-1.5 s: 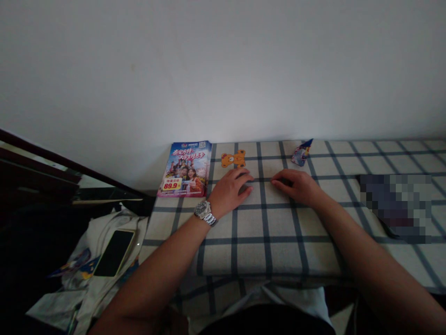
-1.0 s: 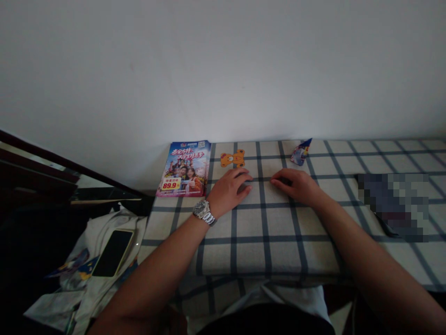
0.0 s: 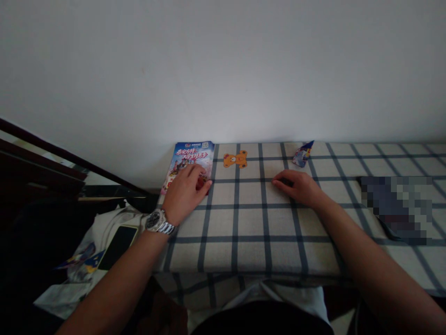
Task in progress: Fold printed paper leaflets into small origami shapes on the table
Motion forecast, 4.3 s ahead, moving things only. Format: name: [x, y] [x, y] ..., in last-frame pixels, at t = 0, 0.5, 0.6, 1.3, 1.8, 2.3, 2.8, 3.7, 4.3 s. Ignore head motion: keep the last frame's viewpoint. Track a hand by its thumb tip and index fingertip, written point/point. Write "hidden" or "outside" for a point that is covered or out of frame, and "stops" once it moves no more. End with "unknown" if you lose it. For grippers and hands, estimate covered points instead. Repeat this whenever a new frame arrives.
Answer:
colorful printed paper leaflet: [190, 167] [190, 167] [190, 167] [189, 168] [190, 173] [232, 181] [252, 182] [261, 186] [261, 187]
left hand: [210, 181]/[208, 176] [206, 195]/[203, 181] [205, 196]/[204, 182] [200, 193]/[202, 186] [199, 184]/[202, 184] [245, 198]/[247, 197] [267, 216]/[267, 205] [255, 190]/[252, 168] [256, 190]/[252, 168]
right hand: [275, 183]/[274, 184] [275, 183]/[274, 184] [275, 183]/[274, 184] [275, 183]/[275, 184] [275, 183]/[274, 184] [276, 181]/[275, 182] [275, 180]/[272, 177] [269, 186]/[264, 172] [265, 186]/[263, 168]

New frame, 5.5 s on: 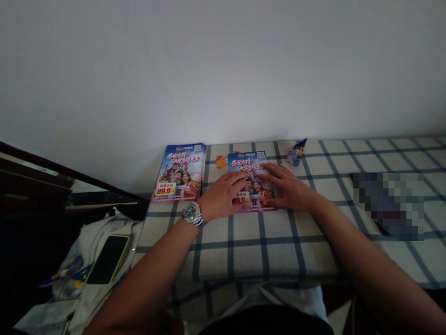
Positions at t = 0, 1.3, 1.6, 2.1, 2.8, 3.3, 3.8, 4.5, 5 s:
colorful printed paper leaflet: [251, 180] [251, 181] [250, 181] [251, 184] [253, 186] [255, 191] stops
left hand: [252, 205]/[249, 190] [249, 193]/[249, 192] [248, 189]/[248, 189] [248, 191]/[249, 184] [246, 190]/[246, 182] [247, 191]/[250, 180] [247, 189]/[246, 176] [244, 187]/[244, 176] [242, 187]/[242, 175]
right hand: [264, 202]/[256, 176] [267, 201]/[262, 194] [268, 195]/[265, 193] [267, 189]/[265, 185] [264, 187]/[261, 182] [265, 185]/[261, 173] [264, 186]/[262, 176] [265, 184]/[267, 178] [265, 183]/[268, 178]

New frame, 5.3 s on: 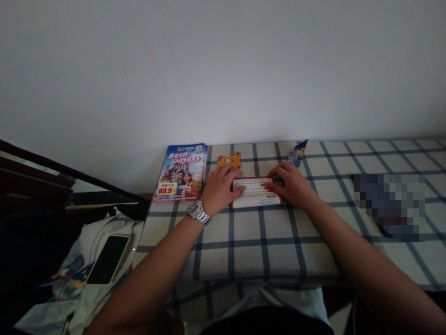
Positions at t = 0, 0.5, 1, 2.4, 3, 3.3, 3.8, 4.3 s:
left hand: [243, 187]/[242, 174] [243, 188]/[242, 175] [242, 187]/[239, 183] [240, 186]/[240, 176] [240, 186]/[240, 175] [240, 185]/[240, 176] [240, 186]/[242, 179] [241, 186]/[249, 181]

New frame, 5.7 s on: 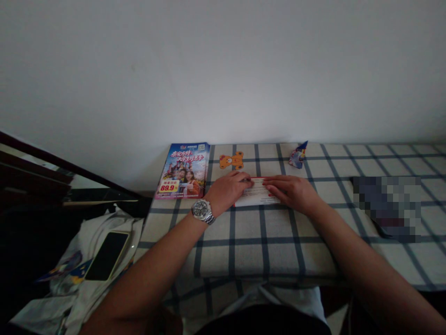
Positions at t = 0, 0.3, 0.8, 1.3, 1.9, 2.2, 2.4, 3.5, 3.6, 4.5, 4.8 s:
left hand: [244, 187]/[254, 186] [244, 187]/[253, 186] [252, 192]/[255, 186] [256, 196]/[254, 186] [255, 198]/[254, 186] [254, 199]/[254, 186] [254, 199]/[253, 186] [256, 199]/[254, 185] [255, 199]/[254, 185] [254, 205]/[255, 185] [255, 207]/[254, 185]
right hand: [269, 188]/[262, 187] [267, 190]/[261, 188] [265, 190]/[261, 189] [260, 197]/[262, 190] [259, 199]/[263, 189] [259, 200]/[264, 189] [258, 201]/[263, 189] [259, 204]/[263, 190] [259, 204]/[263, 190] stops

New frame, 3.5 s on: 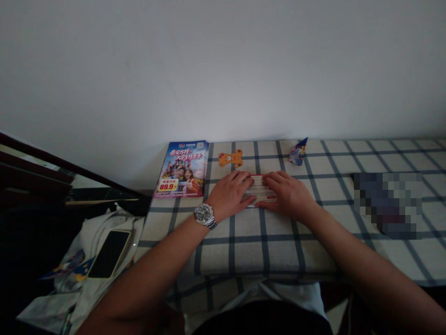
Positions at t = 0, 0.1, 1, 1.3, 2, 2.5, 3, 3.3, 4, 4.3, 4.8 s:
left hand: [256, 197]/[254, 183] [255, 197]/[254, 183] [254, 202]/[255, 183] [255, 205]/[254, 182] [255, 206]/[255, 183] [255, 197]/[253, 181] [250, 189]/[250, 180] [256, 198]/[258, 186] [255, 200]/[256, 187] stops
right hand: [259, 201]/[263, 188] [259, 202]/[263, 188] [258, 203]/[263, 188] [257, 205]/[263, 188] [258, 205]/[263, 187] [263, 200]/[262, 182] [268, 187]/[262, 177] stops

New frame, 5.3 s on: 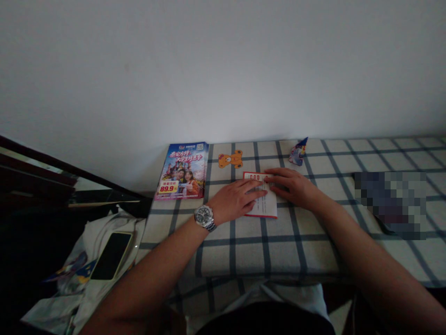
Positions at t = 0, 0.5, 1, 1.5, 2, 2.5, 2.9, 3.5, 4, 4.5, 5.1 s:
left hand: [254, 202]/[266, 193] [264, 206]/[269, 197] [264, 206]/[272, 194] [264, 207]/[273, 194] [265, 207]/[273, 194] [264, 207]/[273, 194] [264, 206]/[273, 194] [264, 206]/[273, 194] [264, 206]/[273, 194] [265, 206]/[273, 195] [258, 194]/[265, 188]
right hand: [272, 188]/[264, 181] [274, 186]/[264, 181] [276, 185]/[264, 181] [275, 183]/[269, 181] [275, 178]/[273, 178] [276, 171]/[274, 172] [277, 180]/[275, 180] [276, 174]/[274, 175] [277, 174]/[274, 174] [275, 178]/[275, 179] [273, 182]/[271, 180]

